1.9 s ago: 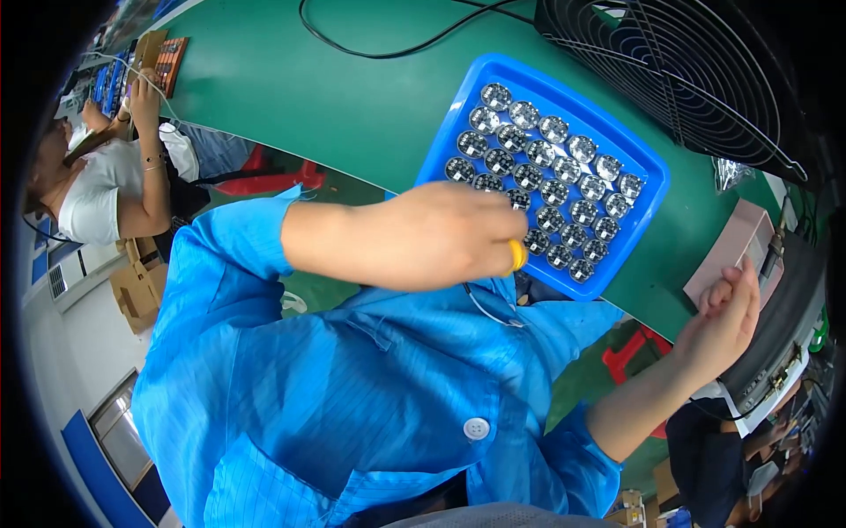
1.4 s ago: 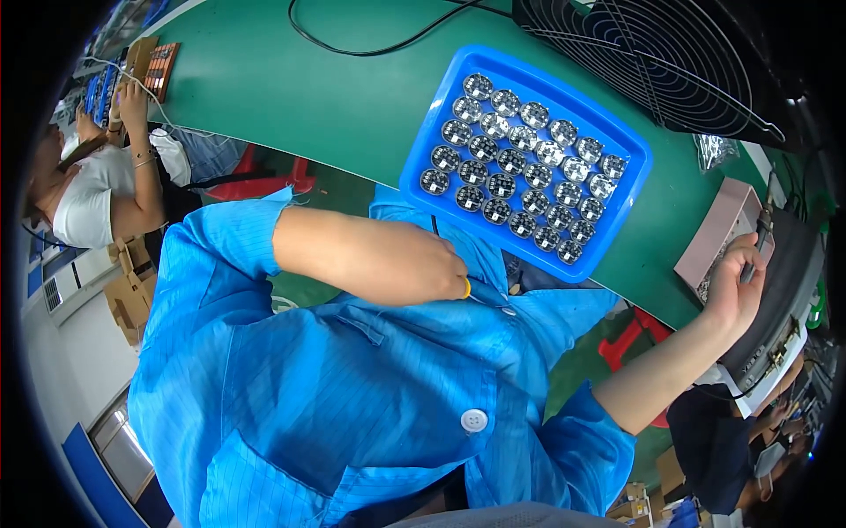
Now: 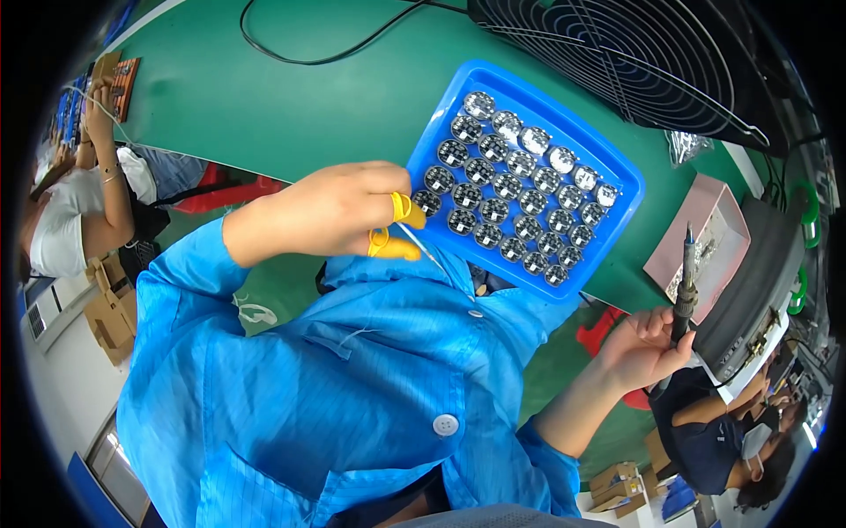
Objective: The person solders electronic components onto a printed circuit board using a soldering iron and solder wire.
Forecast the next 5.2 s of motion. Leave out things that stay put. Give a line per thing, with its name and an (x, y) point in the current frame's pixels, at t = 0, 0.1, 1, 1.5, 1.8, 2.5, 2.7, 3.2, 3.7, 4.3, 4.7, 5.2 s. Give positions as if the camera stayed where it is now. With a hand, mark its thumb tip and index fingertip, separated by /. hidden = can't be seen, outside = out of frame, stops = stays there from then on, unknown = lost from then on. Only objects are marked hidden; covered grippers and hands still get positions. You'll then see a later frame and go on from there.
soldering iron: (686, 296) (689, 300) (675, 298) (643, 291) (634, 286) (633, 278) (636, 273) (636, 272) (645, 277) (618, 251) stops
left hand: (399, 254)/(416, 222) (410, 253)/(429, 222) (460, 275)/(466, 262) (559, 191)/(569, 175) (550, 192)/(559, 181) (542, 204)/(560, 193) (558, 205)/(566, 195) (564, 212)/(568, 199) (550, 178)/(564, 165) (531, 177)/(543, 164) (534, 184)/(537, 174) (528, 183)/(534, 172)
right hand: (694, 342)/(680, 318) (701, 346)/(685, 317) (689, 347)/(684, 320) (636, 319)/(656, 315) (626, 311)/(646, 307) (630, 302)/(648, 297) (633, 299)/(651, 293) (636, 300)/(654, 293) (646, 314)/(663, 301) (621, 283)/(642, 278) (623, 285)/(644, 280) (625, 291)/(646, 284)

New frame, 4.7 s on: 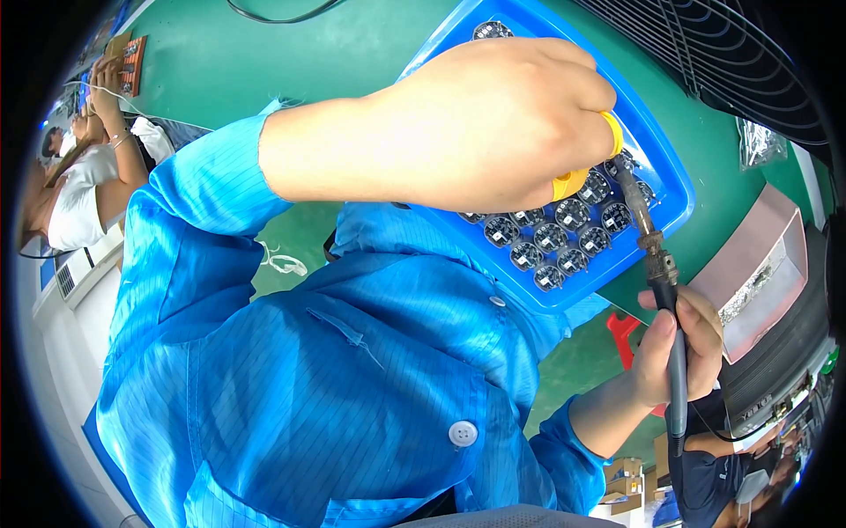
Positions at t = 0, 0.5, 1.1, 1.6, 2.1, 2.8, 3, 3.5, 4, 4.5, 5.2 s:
soldering iron: (662, 277) (658, 283) (645, 249) (649, 256) (660, 270) (639, 213) (647, 218) (651, 220) (725, 324) (724, 391) (610, 209)
solder wire: hidden hidden hidden hidden hidden hidden hidden hidden (435, 44) (444, 60) hidden
left hand: (560, 163)/(564, 150) (552, 159)/(560, 147) (526, 122)/(540, 106) (537, 130)/(537, 117) (516, 83)/(530, 58) (494, 91)/(509, 74) (500, 99)/(509, 83) (496, 105)/(508, 86) (416, 67)/(416, 47) (438, 82)/(439, 53) (503, 72)/(509, 48)
right hand: (657, 311)/(683, 307) (658, 319)/(684, 313) (638, 283)/(669, 282) (645, 286)/(677, 285) (649, 316)/(686, 307) (632, 255)/(668, 258) (644, 257)/(678, 255) (657, 256)/(688, 243) (716, 377)/(729, 352) (715, 417)/(710, 408) (607, 252)/(638, 250)

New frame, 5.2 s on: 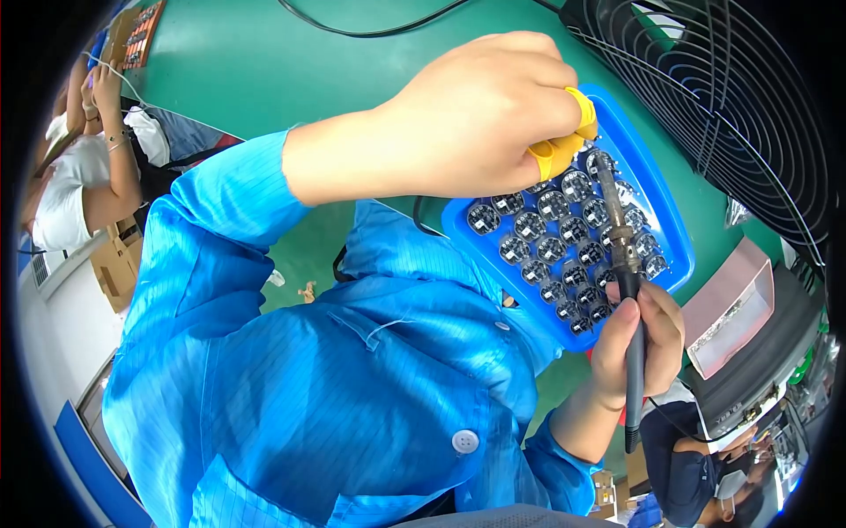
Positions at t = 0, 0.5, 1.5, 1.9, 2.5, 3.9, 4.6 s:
soldering iron: (625, 264) (628, 261) (637, 264) (628, 236) (630, 235) (659, 266) (602, 269)
left hand: (560, 141)/(577, 128) (545, 147)/(553, 138) (528, 97)/(540, 95) (519, 128)/(528, 110) (520, 120)/(530, 100) (537, 88)/(544, 67) (509, 119)/(521, 97)
right hand: (621, 298)/(644, 297) (622, 299)/(647, 295) (628, 306)/(658, 298) (622, 270)/(650, 265) (634, 275)/(659, 268) (655, 306)/(681, 292) (592, 311)/(623, 305)

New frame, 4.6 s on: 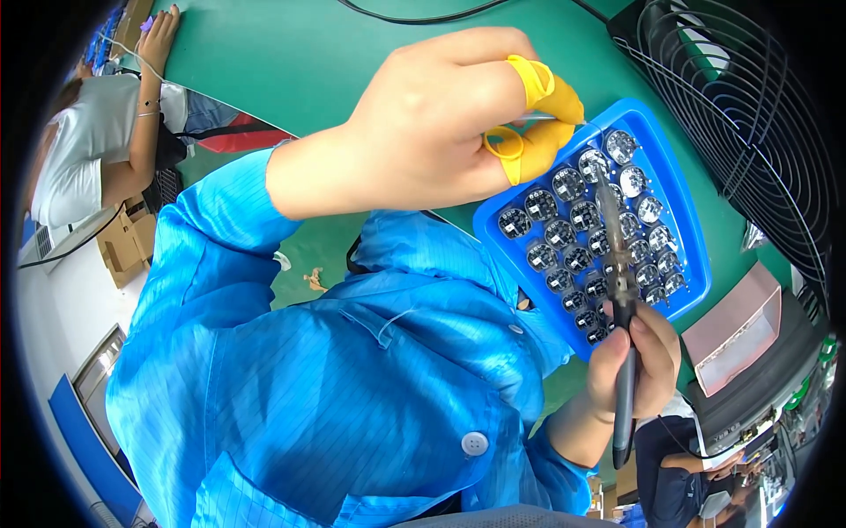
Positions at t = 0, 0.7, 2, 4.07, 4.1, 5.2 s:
soldering iron: (621, 288) (614, 274) (622, 271) (638, 288) stops
left hand: (544, 131)/(560, 111) (542, 149)/(540, 135) (549, 149)/(543, 137) (578, 169)/(604, 164) stops
right hand: (608, 329)/(638, 325) (604, 308)/(631, 305) (615, 308)/(640, 304) (626, 318)/(654, 312) (626, 319)/(655, 312) (634, 319)/(659, 310)

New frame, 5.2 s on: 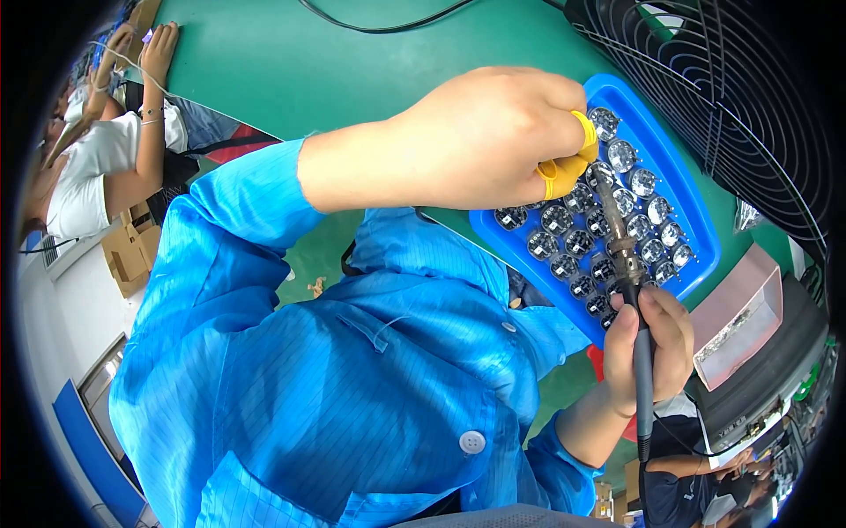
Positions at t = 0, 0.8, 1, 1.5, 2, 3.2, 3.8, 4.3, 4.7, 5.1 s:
soldering iron: (628, 269) (623, 269) (638, 278) (658, 317) (647, 325) (648, 297) (645, 295) (653, 299) (662, 323) (659, 309)
left hand: (559, 160)/(583, 150) (549, 166)/(571, 155) (552, 156)/(574, 142) (558, 177)/(561, 155) (556, 143)/(571, 127) (575, 208)/(581, 193) (573, 213)/(581, 197) (585, 207)/(591, 195) (598, 230)/(611, 221) (596, 226)/(609, 214)
right hand: (623, 303)/(648, 293) (622, 301)/(644, 292) (628, 310)/(655, 302) (646, 349)/(670, 330) (642, 355)/(665, 339) (644, 322)/(667, 306) (645, 323)/(666, 306) (650, 329)/(673, 313) (660, 352)/(681, 337) (655, 336)/(675, 323)

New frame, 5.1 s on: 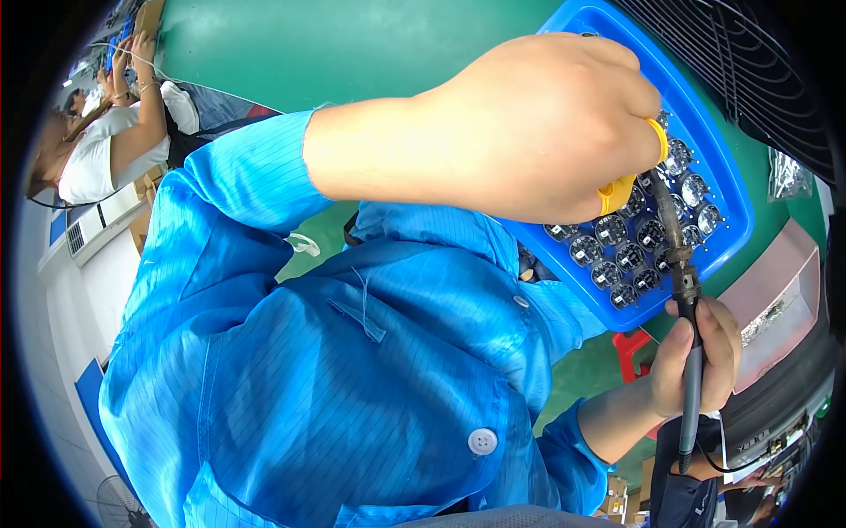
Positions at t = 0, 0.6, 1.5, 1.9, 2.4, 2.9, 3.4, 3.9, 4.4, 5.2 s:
soldering iron: (685, 285) (679, 289) (674, 264) (677, 288) (711, 400) (724, 411) (679, 306) (677, 284) (681, 286) (686, 286)
solder wire: hidden hidden hidden hidden (501, 75) (462, 16) hidden hidden hidden hidden
left hand: (602, 172)/(617, 157) (598, 181)/(610, 164) (569, 150)/(580, 129) (590, 123)/(607, 94) (508, 109)/(482, 85) (480, 59)/(454, 14) (605, 175)/(618, 153) (587, 173)/(613, 153) (596, 179)/(608, 160) (603, 177)/(609, 159)
right hand: (678, 319)/(703, 305) (677, 324)/(701, 306) (669, 300)/(698, 284) (672, 326)/(700, 305) (698, 430)/(701, 421) (707, 440)/(720, 420) (674, 349)/(696, 333) (668, 316)/(693, 302) (679, 317)/(702, 300) (686, 315)/(708, 296)

